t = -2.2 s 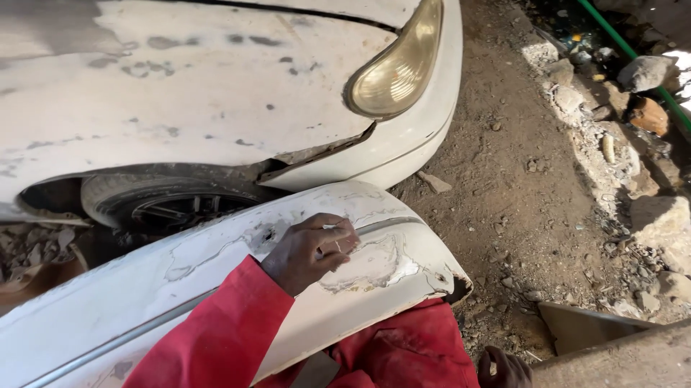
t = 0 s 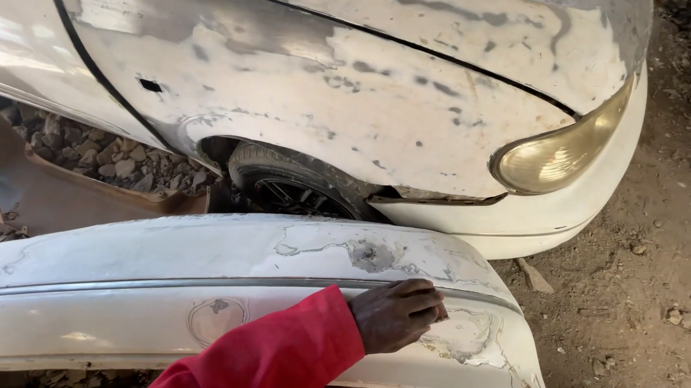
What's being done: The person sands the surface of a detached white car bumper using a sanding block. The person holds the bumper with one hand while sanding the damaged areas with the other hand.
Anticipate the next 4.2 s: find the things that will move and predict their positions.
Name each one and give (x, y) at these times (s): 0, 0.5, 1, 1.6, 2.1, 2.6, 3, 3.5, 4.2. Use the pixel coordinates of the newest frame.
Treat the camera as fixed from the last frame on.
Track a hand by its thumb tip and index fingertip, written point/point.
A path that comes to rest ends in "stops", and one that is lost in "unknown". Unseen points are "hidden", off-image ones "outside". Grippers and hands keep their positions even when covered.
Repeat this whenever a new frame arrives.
small reddish-brown sanding block: (438, 310) (430, 306) (449, 307) (431, 303) (417, 302) (414, 300) (405, 302) (414, 300) (448, 299)
left hand: (433, 321)/(437, 313) (417, 314)/(426, 311) (431, 319)/(439, 311) (416, 319)/(430, 310) (410, 316)/(422, 306) (408, 313)/(421, 302) (400, 319)/(414, 306) (407, 314)/(421, 304) (437, 305)/(442, 307)

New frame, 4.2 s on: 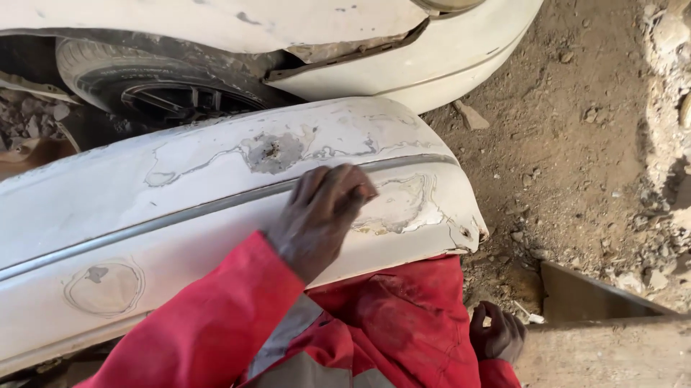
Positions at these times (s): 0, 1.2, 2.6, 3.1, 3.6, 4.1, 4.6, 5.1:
small reddish-brown sanding block: (364, 186) (367, 191) (383, 193) (362, 194) (365, 199) (391, 194) (420, 183) (429, 176)
left hand: (351, 197)/(358, 197) (357, 206)/(368, 203) (373, 204)/(380, 204) (353, 208)/(364, 199) (358, 213)/(367, 207) (377, 212)/(392, 207) (393, 201)/(413, 196) (407, 199)/(425, 190)

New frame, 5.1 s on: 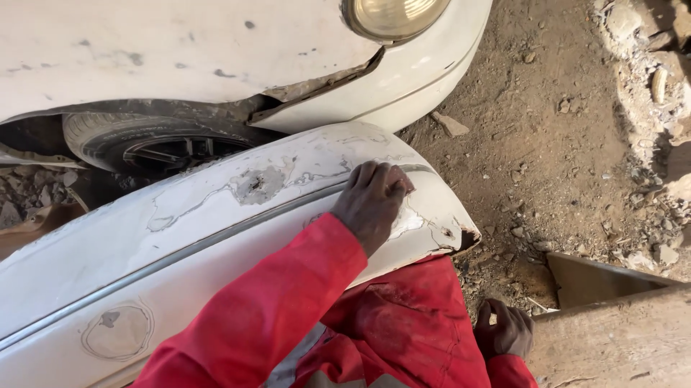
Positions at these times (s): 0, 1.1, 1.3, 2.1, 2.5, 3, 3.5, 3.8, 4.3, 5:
small reddish-brown sanding block: (401, 181) (400, 181) (363, 202) (380, 188) (355, 201) (354, 199) (364, 192) (355, 201) (346, 210) (376, 196)
left hand: (384, 205)/(399, 194) (384, 204)/(396, 193) (358, 215)/(370, 211) (359, 211)/(379, 202) (343, 219)/(356, 207) (337, 220)/(359, 212) (348, 213)/(366, 207) (343, 217)/(359, 205) (343, 223)/(352, 215) (355, 217)/(376, 206)

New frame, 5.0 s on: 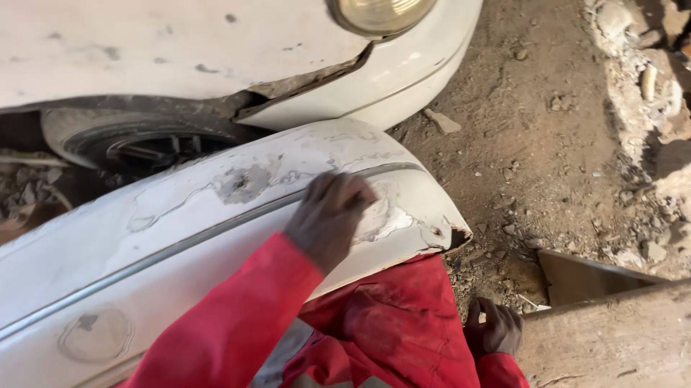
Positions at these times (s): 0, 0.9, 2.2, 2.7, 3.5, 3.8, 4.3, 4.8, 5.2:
small reddish-brown sanding block: (365, 194) (350, 195) (309, 211) (283, 221) (302, 204) (286, 221) (280, 222) (277, 224) (299, 208)
left hand: (343, 216)/(364, 204) (335, 212)/(354, 209) (305, 222)/(312, 217) (281, 235)/(286, 219) (287, 225)/(299, 221) (278, 230)/(288, 227) (279, 231)/(284, 228) (273, 240)/(284, 228) (283, 234)/(296, 229)

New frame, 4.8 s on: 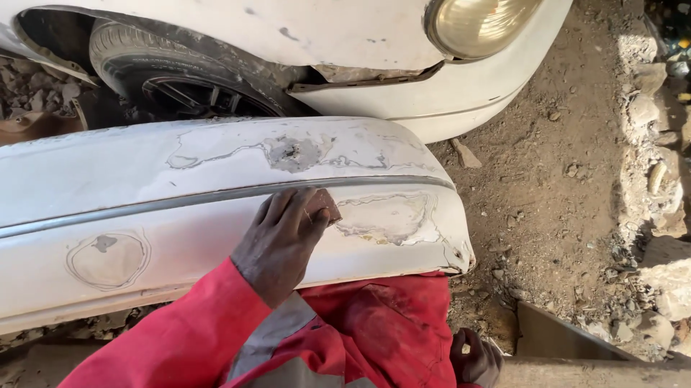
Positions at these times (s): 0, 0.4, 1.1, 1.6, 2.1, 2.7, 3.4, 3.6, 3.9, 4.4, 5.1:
small reddish-brown sanding block: (325, 206) (349, 196) (326, 202) (338, 200) (360, 190) (375, 190) (345, 197) (378, 192) (357, 197) (382, 192) (366, 196)
left hand: (317, 220)/(331, 211) (325, 217)/(341, 215) (320, 213)/(330, 214) (322, 214)/(334, 223) (339, 208)/(352, 211) (357, 206)/(367, 211) (331, 213)/(347, 207) (360, 200)/(363, 211) (340, 211)/(356, 215) (353, 205)/(372, 212) (355, 206)/(363, 212)

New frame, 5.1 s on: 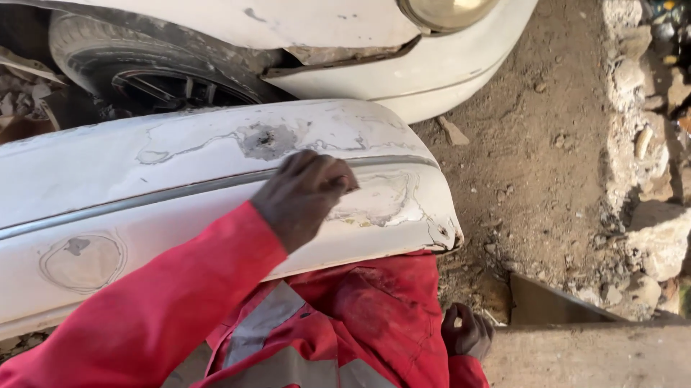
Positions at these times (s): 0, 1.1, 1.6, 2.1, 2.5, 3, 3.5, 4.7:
small reddish-brown sanding block: (345, 178) (389, 171) (403, 168) (409, 167) (378, 173) (365, 172) (384, 173) (322, 204)
left hand: (335, 190)/(344, 195) (371, 182)/(376, 190) (384, 182)/(387, 183) (388, 183)/(394, 184) (361, 187)/(371, 188) (356, 185)/(362, 188) (373, 192)/(379, 185) (320, 215)/(321, 211)
right hand: (456, 310)/(452, 309) (455, 306)/(451, 309) (456, 306)/(453, 307) (456, 307)/(453, 308) (452, 307)/(449, 309) (452, 307)/(449, 308) (457, 300)/(453, 301) (410, 255)/(395, 256)

